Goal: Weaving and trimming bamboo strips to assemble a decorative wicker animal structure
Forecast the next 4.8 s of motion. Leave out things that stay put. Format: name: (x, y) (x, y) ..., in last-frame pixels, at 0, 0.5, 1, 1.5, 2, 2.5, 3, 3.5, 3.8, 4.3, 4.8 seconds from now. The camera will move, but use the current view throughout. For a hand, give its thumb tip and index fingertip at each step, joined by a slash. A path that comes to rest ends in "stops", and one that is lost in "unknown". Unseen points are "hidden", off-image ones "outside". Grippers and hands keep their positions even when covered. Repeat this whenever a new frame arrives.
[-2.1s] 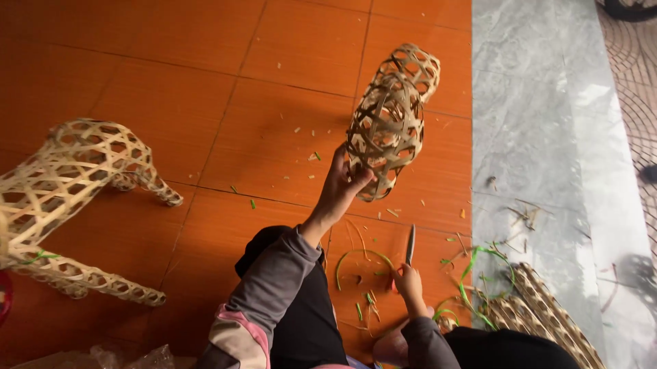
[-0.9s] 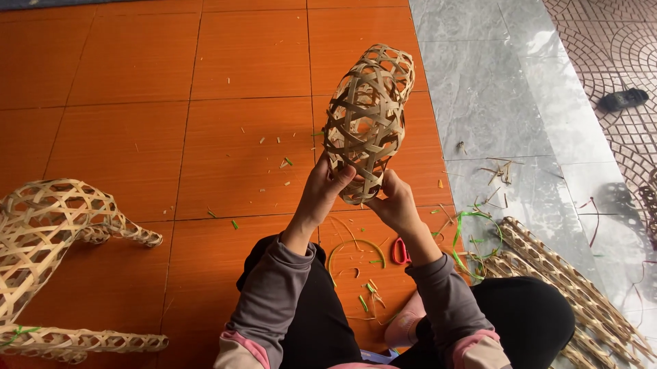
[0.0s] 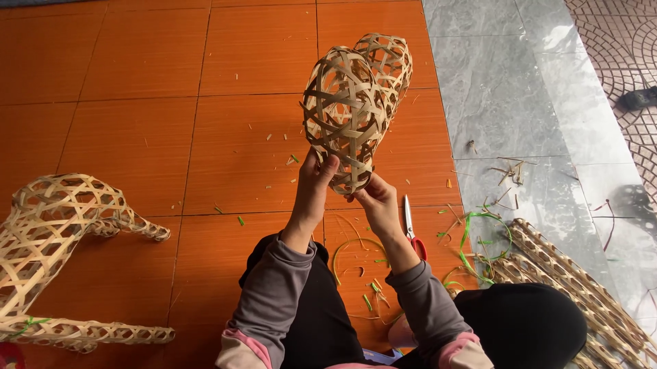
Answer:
woven bamboo animal frame: (359, 108) (357, 108) (355, 127) (385, 172) (393, 176) (397, 177) (398, 175) (377, 115) (376, 115) (386, 133) (406, 151)
left hand: (342, 148)/(342, 142) (338, 150)/(340, 144) (277, 150)/(292, 136) (282, 152)/(299, 159) (292, 150)/(311, 156) (301, 151)/(319, 153) (308, 150)/(329, 149) (344, 154)/(345, 138) (380, 177)/(369, 157) (365, 194)/(344, 146) (380, 188)/(369, 159)
right hand: (351, 185)/(350, 183) (354, 181)/(355, 182) (329, 175)/(329, 177) (324, 190)/(324, 196) (332, 189)/(331, 194) (335, 189)/(336, 189) (344, 187)/(340, 190) (367, 180)/(364, 189) (397, 172)/(398, 149) (402, 190)/(400, 162) (446, 194)/(413, 188)

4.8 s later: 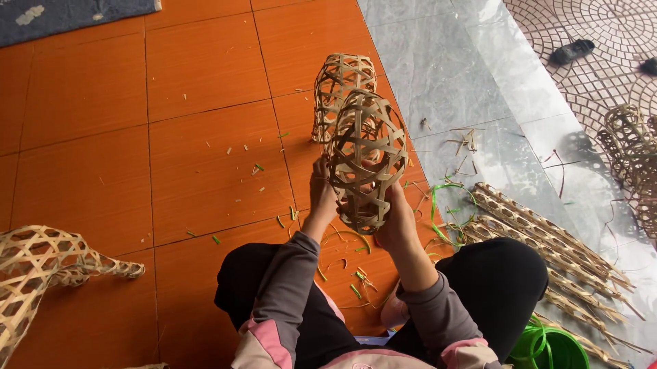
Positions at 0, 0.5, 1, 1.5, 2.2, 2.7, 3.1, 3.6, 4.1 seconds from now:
woven bamboo animal frame: (354, 138) (350, 127) (319, 143) (347, 124) (394, 70) (378, 89) (300, 157) (299, 200) (299, 178)
red-handled scissors: (353, 221) (353, 221) (353, 221) (353, 221) (353, 221) (353, 221) (374, 212) (387, 206) (394, 203)
left hand: (342, 178)/(325, 153) (309, 187)/(312, 152) (302, 195)/(291, 173) (305, 190)/(265, 146) (340, 192)/(331, 169) (344, 194)/(325, 162) (274, 229)/(220, 194) (289, 251)/(280, 232) (285, 231)/(264, 212)
right hand: (392, 171)/(363, 172) (369, 168)/(350, 157) (313, 186)/(312, 165) (383, 158)/(414, 139) (399, 159)/(405, 157) (408, 169)/(421, 159) (352, 165)/(389, 135) (347, 172)/(359, 152) (381, 222)/(387, 214)

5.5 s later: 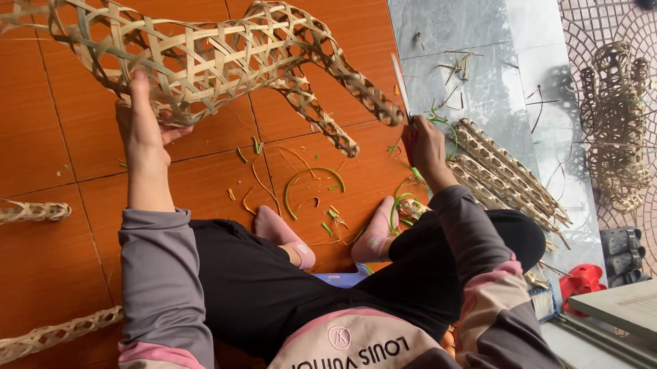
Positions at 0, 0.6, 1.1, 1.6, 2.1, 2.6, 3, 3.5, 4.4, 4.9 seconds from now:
woven bamboo animal frame: (200, 67) (187, 49) (201, 47) (169, 34) (188, 42) (189, 54) (206, 56) (175, 38) (208, 31) (268, 6)
red-handled scissors: (409, 115) (379, 136) (383, 136) (406, 114) (421, 91) (408, 104) (404, 106) (404, 124) (389, 137) (350, 178)
left hand: (137, 73)/(152, 79) (118, 71)/(146, 76) (124, 71)/(144, 72) (79, 80)/(120, 79) (112, 66)/(121, 87) (142, 71)/(139, 88) (169, 79)/(162, 92) (114, 67)/(138, 87) (142, 74)/(164, 82) (237, 99)/(214, 58)
right hand: (407, 125)/(411, 127) (382, 140)/(387, 133) (384, 141)/(388, 144) (405, 121)/(404, 117) (432, 107)/(435, 99) (414, 116)/(416, 112) (411, 119)/(412, 114) (395, 130)/(396, 129) (383, 139)/(381, 146) (437, 130)/(431, 134)

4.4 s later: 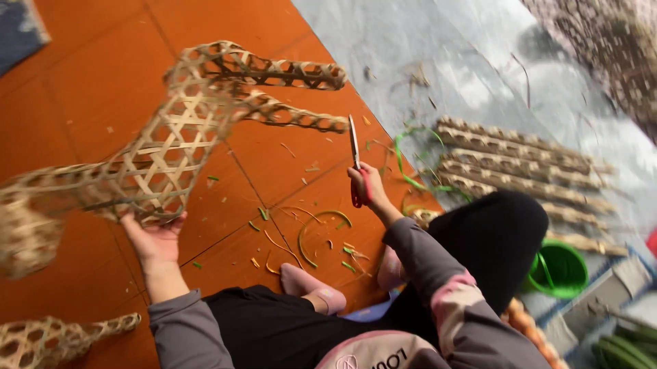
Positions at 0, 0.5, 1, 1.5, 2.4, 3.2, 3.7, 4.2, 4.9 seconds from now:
woven bamboo animal frame: (169, 154) (200, 120) (218, 110) (206, 133) (187, 134) (223, 133) (244, 168) (264, 168) (264, 168)
red-handled scissors: (357, 167) (350, 214) stops
woven bamboo tube: (515, 141) (515, 141) (514, 145) (535, 119) (452, 45) (200, 129) (268, 174) (236, 226) (221, 247)
woven bamboo tube: (511, 156) (511, 156) (511, 156) (531, 132) (423, 127) stops
left hand: (127, 203)/(150, 200) (194, 194)/(167, 174) (205, 165)/(183, 157) (186, 172)/(190, 168) (178, 170)/(203, 176) (204, 175)/(228, 185) (236, 192)/(233, 196) (263, 188)/(253, 163) (267, 197)/(263, 180)
right hand: (347, 173)/(349, 179) (409, 142)/(406, 147) (431, 133)/(436, 129) (487, 83)/(497, 81) (395, 112)/(399, 103) (264, 206)/(253, 203) (297, 132)/(297, 130) (261, 183)/(263, 183) (271, 181)/(278, 180)

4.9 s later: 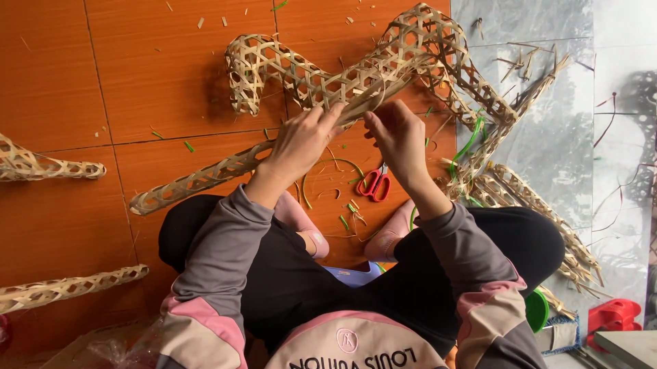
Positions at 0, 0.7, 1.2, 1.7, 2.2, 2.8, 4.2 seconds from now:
woven bamboo tube: (262, 156) (265, 161) (257, 171) (225, 174) (155, 193) (167, 159) (234, 177)
thin green bamboo strip: (325, 161) (325, 161) (325, 161) (325, 161) (325, 161) (301, 151) (360, 164)
left hand: (337, 125)/(341, 102) (337, 128)/(340, 125) (340, 141)/(347, 142) (336, 147)/(330, 146) (278, 132)/(278, 128) (241, 94)/(239, 94) (343, 173)/(343, 174)
right hand: (364, 114)/(370, 117) (366, 134)/(364, 131) (368, 126)/(383, 125) (347, 136)/(347, 132) (303, 137)/(293, 122) (310, 157)/(312, 158) (361, 155)/(356, 155)

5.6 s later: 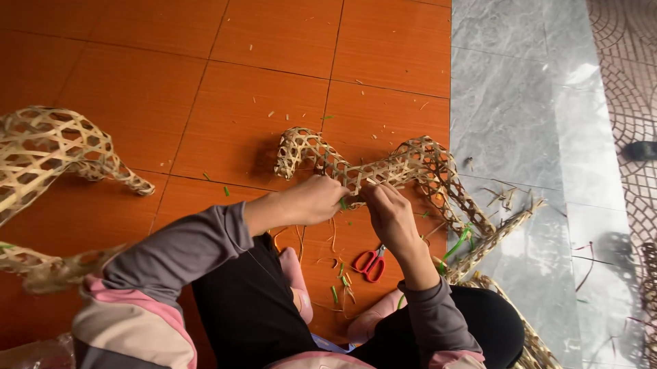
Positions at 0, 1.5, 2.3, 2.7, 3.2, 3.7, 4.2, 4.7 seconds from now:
woven bamboo tube: (241, 220) (268, 246) (279, 241) (282, 241) (282, 233) (278, 238) (280, 244) (271, 243)
thin green bamboo strip: (347, 203) (348, 202) (344, 195) (343, 198) (340, 194) (343, 187) (364, 189) (379, 177)
left hand: (336, 201)/(343, 205) (348, 203)/(339, 200) (349, 199)/(346, 191) (338, 194)/(341, 191) (335, 186)/(330, 191) (339, 190)/(332, 199) (349, 200)/(346, 206) (349, 200)/(350, 199)
right hand: (365, 193)/(363, 194) (352, 209)/(353, 203) (351, 207)/(350, 200) (347, 203)/(342, 195) (350, 200)/(350, 205) (358, 201)/(359, 207) (349, 212)/(352, 204) (347, 204)/(348, 205)

